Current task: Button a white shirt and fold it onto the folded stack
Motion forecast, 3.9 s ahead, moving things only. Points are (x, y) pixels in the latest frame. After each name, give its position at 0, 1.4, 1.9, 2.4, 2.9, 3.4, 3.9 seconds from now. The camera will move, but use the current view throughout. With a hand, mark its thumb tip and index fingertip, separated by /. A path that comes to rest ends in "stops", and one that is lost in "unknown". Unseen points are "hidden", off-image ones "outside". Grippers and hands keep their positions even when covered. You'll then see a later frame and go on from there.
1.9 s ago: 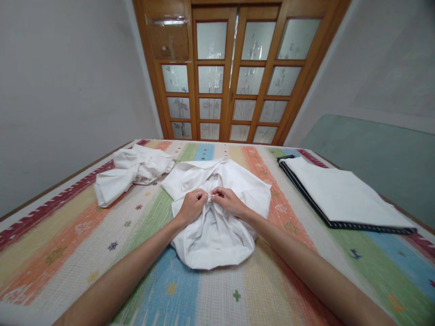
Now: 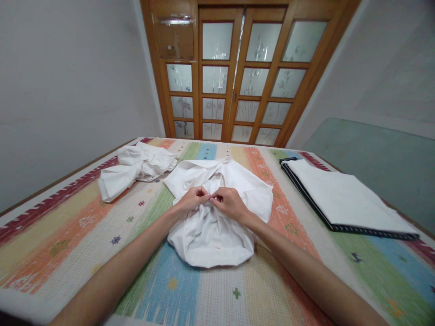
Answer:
white button-up shirt: (216, 214) (216, 214) (216, 215) (216, 216) (227, 235) (233, 231) (236, 226)
left hand: (213, 196)/(207, 199) (213, 197)/(206, 200) (214, 200)/(207, 203) (203, 190)/(198, 195) (209, 194)/(203, 192) (176, 177)/(175, 181) (221, 180)/(216, 173)
right hand: (212, 200)/(212, 201) (212, 200)/(214, 204) (216, 203)/(216, 209) (241, 203)/(241, 208) (241, 187)/(242, 186) (267, 179)/(267, 183) (243, 178)/(241, 179)

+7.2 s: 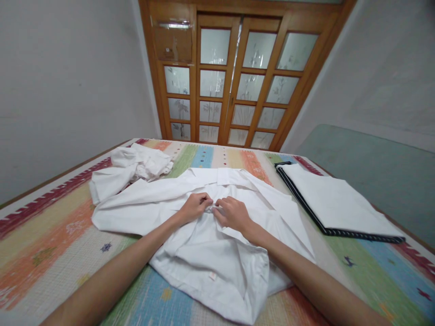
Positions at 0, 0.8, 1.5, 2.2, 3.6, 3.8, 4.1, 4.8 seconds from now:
white button-up shirt: (216, 234) (214, 233) (213, 232) (211, 229) (211, 224) (211, 227) stops

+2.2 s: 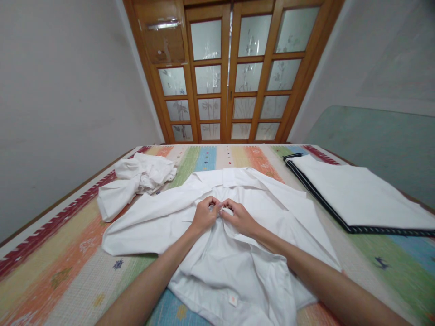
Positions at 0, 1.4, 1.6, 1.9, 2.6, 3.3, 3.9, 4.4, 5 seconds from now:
left hand: (221, 204)/(220, 209) (218, 203)/(218, 209) (218, 205)/(217, 210) (218, 205)/(217, 210) (222, 208)/(223, 210) (221, 208)/(222, 211) (221, 207)/(221, 213) (219, 214)/(219, 214) (219, 208)/(220, 212)

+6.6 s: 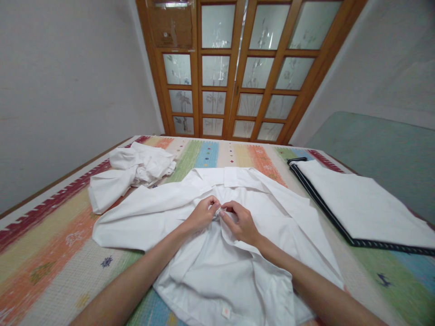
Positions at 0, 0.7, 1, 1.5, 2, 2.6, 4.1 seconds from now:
white button-up shirt: (220, 240) (221, 240) (221, 240) (221, 240) (220, 242) (222, 253) (222, 247)
left hand: (222, 203)/(218, 209) (226, 210)/(220, 211) (226, 213)/(220, 212) (223, 214)/(219, 212) (218, 200)/(209, 199) (206, 210)/(217, 202) (231, 205)/(232, 205)
right hand: (223, 213)/(221, 210) (224, 210)/(223, 212) (226, 210)/(224, 213) (225, 211)/(225, 214) (228, 211)/(230, 208) (231, 210)/(234, 207) (232, 205)/(234, 209)

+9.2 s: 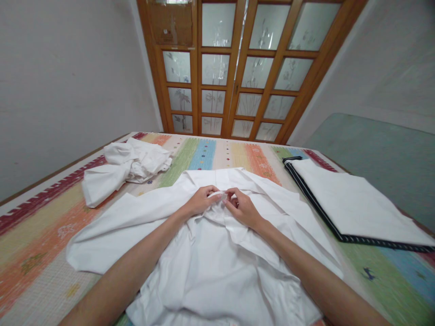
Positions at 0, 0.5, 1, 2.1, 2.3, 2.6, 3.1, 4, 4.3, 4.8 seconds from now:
white button-up shirt: (214, 242) (212, 240) (211, 242) (216, 236) stops
left hand: (223, 198)/(221, 197) (208, 174)/(205, 175) (203, 190)/(198, 191) (227, 182)/(229, 184) stops
right hand: (226, 202)/(224, 196) (237, 189)/(231, 177) (240, 181)/(240, 182) (231, 182)/(225, 176) (230, 181)/(228, 180) (231, 180)/(229, 181) (230, 181)/(227, 182) (231, 182)/(228, 184) stops

